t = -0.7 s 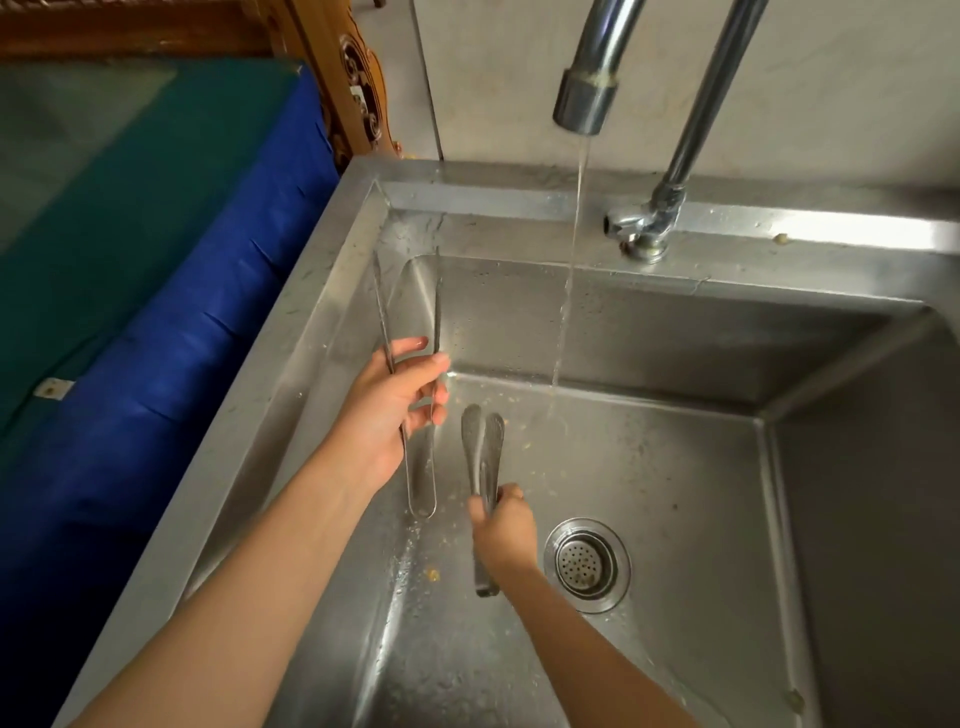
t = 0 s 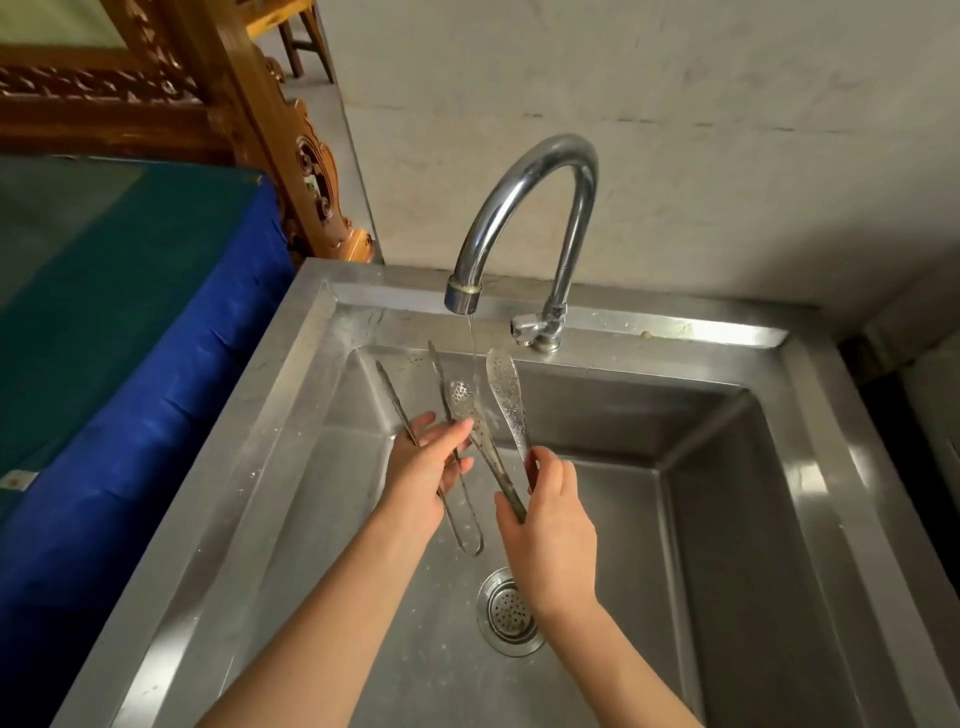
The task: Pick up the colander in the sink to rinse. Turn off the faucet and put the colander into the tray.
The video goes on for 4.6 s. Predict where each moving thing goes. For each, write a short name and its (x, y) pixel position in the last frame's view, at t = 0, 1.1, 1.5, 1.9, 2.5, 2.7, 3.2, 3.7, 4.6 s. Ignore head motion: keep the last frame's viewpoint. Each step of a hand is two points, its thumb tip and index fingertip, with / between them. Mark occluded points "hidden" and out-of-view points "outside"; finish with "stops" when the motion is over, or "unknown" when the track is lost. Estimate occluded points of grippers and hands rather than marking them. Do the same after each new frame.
perforated steel tongs: (438, 450) (444, 433) (425, 427) (424, 440) (469, 445) (475, 439) (471, 434) (460, 401) (463, 411)
perforated steel tongs: (510, 447) (525, 432) (494, 433) (500, 420) (510, 433) (514, 434) (501, 430) (486, 415) (480, 421)
left hand: (474, 422)/(445, 417) (484, 409)/(451, 392) (453, 404)/(444, 401) (438, 396)/(434, 396) (464, 412)/(462, 398) (480, 411)/(496, 416) (500, 402)/(509, 409) (482, 355)/(479, 373) (492, 362)/(479, 388)
right hand: (498, 491)/(525, 453) (539, 459)/(539, 477) (494, 477)/(518, 506) (507, 460)/(520, 481) (518, 470)/(521, 478) (519, 472)/(514, 465) (490, 453)/(505, 407) (555, 366)/(536, 387) (521, 335)/(510, 355)

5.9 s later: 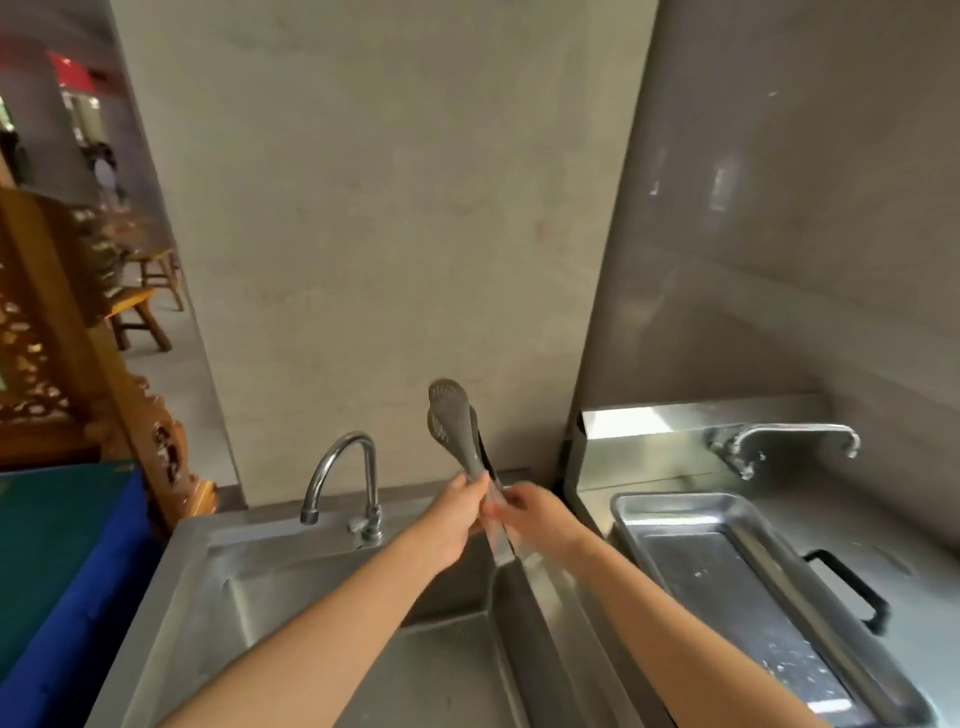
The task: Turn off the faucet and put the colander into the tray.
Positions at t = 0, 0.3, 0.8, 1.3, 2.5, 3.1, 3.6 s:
perforated steel tongs: (473, 465) (517, 390) (650, 352) (717, 538) (712, 590) (741, 565) (707, 612)
perforated steel tongs: (489, 471) (538, 404) (780, 379) (831, 544) (789, 592) (805, 601) (805, 601)
left hand: (484, 476)/(495, 480) (534, 406)/(538, 418) (671, 383)/(634, 372) (739, 549)/(685, 519) (730, 585)/(704, 596) (733, 560)/(746, 578) (659, 600)/(649, 574)
right hand: (480, 501)/(497, 521) (526, 431)/(549, 463) (774, 406)/(796, 423) (846, 577)/(864, 585) (779, 609)/(799, 602) (750, 590)/(755, 605) (726, 625)/(734, 626)

